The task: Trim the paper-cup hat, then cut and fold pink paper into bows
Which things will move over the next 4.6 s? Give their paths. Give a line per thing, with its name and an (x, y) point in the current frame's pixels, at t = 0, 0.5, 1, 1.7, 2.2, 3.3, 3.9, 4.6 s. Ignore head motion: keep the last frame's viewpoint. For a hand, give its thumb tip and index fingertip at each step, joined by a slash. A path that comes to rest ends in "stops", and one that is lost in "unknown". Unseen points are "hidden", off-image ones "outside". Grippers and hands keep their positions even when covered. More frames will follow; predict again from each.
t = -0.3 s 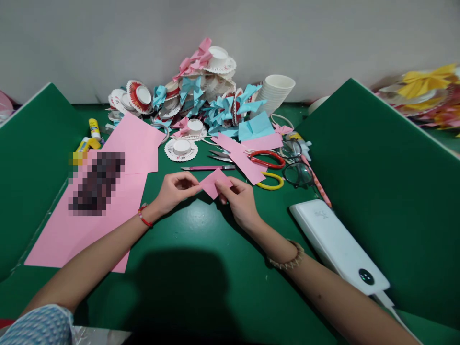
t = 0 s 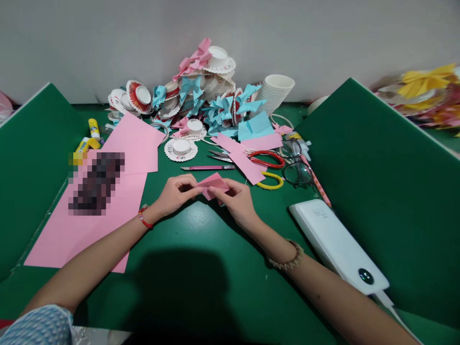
small folded pink paper square: (213, 184) (208, 196) (210, 193) (203, 203) (204, 205) (205, 206) (215, 201) (214, 179)
left hand: (206, 189)/(198, 196) (205, 191)/(194, 202) (207, 191)/(200, 197) (204, 187)/(192, 200) (206, 191)/(202, 196) (202, 187)/(198, 196) (209, 200)/(201, 206) (209, 189)/(202, 200)
right hand: (209, 188)/(212, 194) (204, 195)/(207, 200) (207, 191)/(205, 194) (205, 190)/(221, 200) (206, 190)/(218, 201) (205, 190)/(213, 201) (215, 184)/(217, 191) (208, 188)/(214, 195)

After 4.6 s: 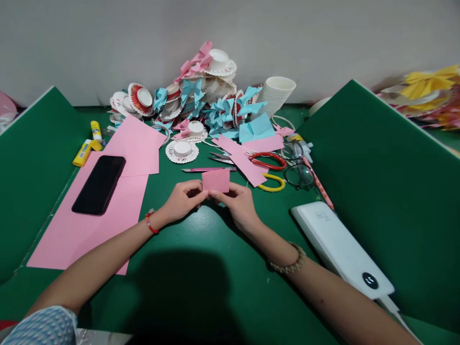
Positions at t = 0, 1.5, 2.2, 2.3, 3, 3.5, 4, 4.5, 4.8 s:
small folded pink paper square: (216, 181) (215, 195) (208, 197) (208, 202) (207, 181) stops
left hand: (210, 192)/(203, 202) (213, 195)/(199, 208) (204, 187)/(200, 199) (207, 190)/(202, 201) (207, 193)/(206, 188) (210, 197)/(206, 190) (208, 193)/(206, 192) stops
right hand: (209, 191)/(215, 197) (211, 192)/(218, 200) (206, 194)/(208, 195) (209, 192)/(208, 193) (214, 191)/(213, 186) (211, 193)/(209, 191) (208, 193)/(208, 192) (208, 193)/(213, 193) (208, 193)/(213, 194)

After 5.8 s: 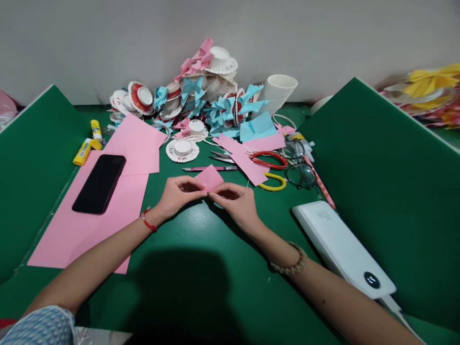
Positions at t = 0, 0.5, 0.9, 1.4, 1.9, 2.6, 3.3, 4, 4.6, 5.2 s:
white power bank: (343, 247) (343, 247) (343, 247) (343, 247) (343, 247) (343, 247) (343, 247) (343, 247) (343, 247) (334, 244)
left hand: (209, 195)/(203, 189) (209, 195)/(202, 191) (209, 194)/(195, 186) (210, 194)/(189, 182) (205, 187)/(189, 178) (210, 194)/(206, 193) (211, 195)/(201, 193) (209, 192)/(198, 191) (208, 191)/(191, 179) (206, 187)/(190, 177)
right hand: (208, 195)/(211, 195) (208, 195)/(211, 196) (208, 194)/(214, 196) (207, 195)/(225, 190) (210, 190)/(229, 186) (211, 191)/(210, 195) (209, 194)/(210, 195) (209, 193)/(220, 191) (208, 190)/(222, 188) (324, 259)/(352, 243)

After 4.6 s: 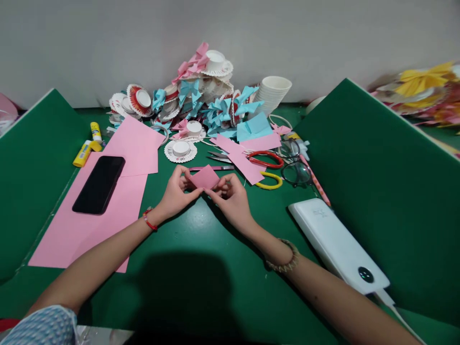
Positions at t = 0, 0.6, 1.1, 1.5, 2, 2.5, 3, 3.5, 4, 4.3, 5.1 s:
small folded pink paper square: (206, 177) (201, 176) (202, 174) (191, 166) (193, 169) (193, 170) (195, 169) (194, 168) (197, 167) (197, 169) (198, 172)
white power bank: (337, 243) (327, 240) (315, 214) stops
left hand: (205, 190)/(188, 179) (203, 187)/(187, 177) (205, 186)/(188, 176) (196, 178)/(178, 170) (198, 180)/(181, 171) (198, 181)/(181, 172) (195, 178)/(189, 174) (194, 178)/(185, 169) (196, 181)/(195, 182) (197, 183)/(194, 183) (197, 185)/(183, 185)
right hand: (204, 189)/(218, 187) (317, 254)/(345, 239) (258, 215)/(274, 192) (192, 177)/(201, 167) (194, 180)/(205, 171) (196, 181)/(206, 171) (197, 181)/(210, 170) (196, 182)/(198, 180) (198, 183)/(199, 182) (198, 184)/(199, 184) (197, 185)/(213, 178)

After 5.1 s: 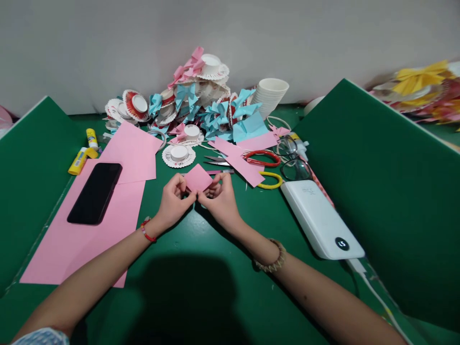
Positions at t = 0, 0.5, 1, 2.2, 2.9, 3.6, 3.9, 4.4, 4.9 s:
small folded pink paper square: (198, 178) (199, 177) (196, 178) (198, 178) (200, 182) (199, 180) (203, 195) (191, 207) (196, 181)
left hand: (197, 192)/(182, 192) (198, 191)/(180, 188) (199, 192)/(181, 179) (199, 190)/(198, 187) (196, 193)/(198, 184) (194, 185)/(190, 193) (198, 188)/(193, 201) (194, 187)/(193, 200) (193, 186)/(189, 173)
right hand: (197, 192)/(214, 184) (198, 191)/(216, 182) (196, 192)/(214, 182) (197, 191)/(215, 183) (203, 185)/(214, 175) (200, 188)/(209, 174) (200, 189)/(198, 179) (193, 193)/(193, 193) (208, 182)/(203, 184)

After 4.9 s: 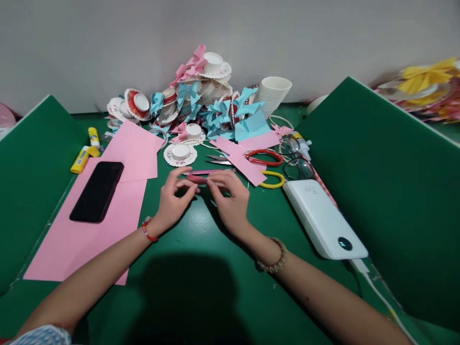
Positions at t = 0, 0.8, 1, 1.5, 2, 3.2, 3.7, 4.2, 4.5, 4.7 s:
left hand: (194, 184)/(191, 171) (200, 190)/(203, 191) (198, 188)/(200, 188) (198, 189)/(197, 189) (198, 189)/(197, 189) (201, 188)/(178, 184) (201, 192)/(182, 182) (200, 187)/(180, 177) (202, 189)/(194, 177) (194, 180)/(193, 189)
right hand: (210, 180)/(205, 182) (206, 186)/(201, 190) (205, 186)/(198, 189) (204, 186)/(202, 189) (203, 187)/(201, 190) (200, 188)/(220, 185) (199, 192)/(216, 182) (202, 186)/(220, 181) (204, 186)/(205, 182) (202, 189)/(199, 188)

